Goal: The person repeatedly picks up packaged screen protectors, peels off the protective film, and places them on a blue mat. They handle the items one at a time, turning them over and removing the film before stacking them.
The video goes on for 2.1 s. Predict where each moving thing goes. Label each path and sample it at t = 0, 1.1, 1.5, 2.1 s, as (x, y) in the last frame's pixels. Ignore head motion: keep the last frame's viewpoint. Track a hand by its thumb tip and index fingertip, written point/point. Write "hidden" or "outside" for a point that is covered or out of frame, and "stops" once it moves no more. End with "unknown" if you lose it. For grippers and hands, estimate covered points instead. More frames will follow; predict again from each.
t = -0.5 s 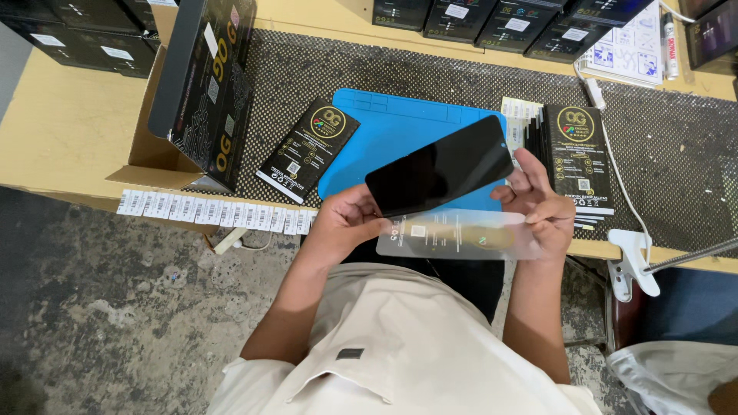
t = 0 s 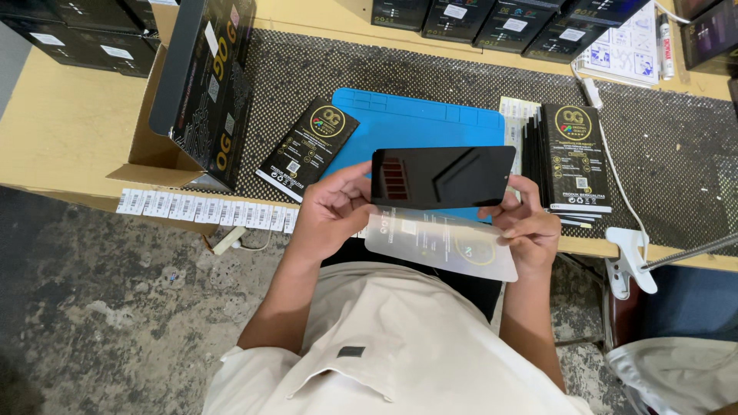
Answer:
left hand: (374, 211)/(374, 163) (368, 209)/(360, 154) (368, 209)/(362, 153) (368, 211)/(367, 156)

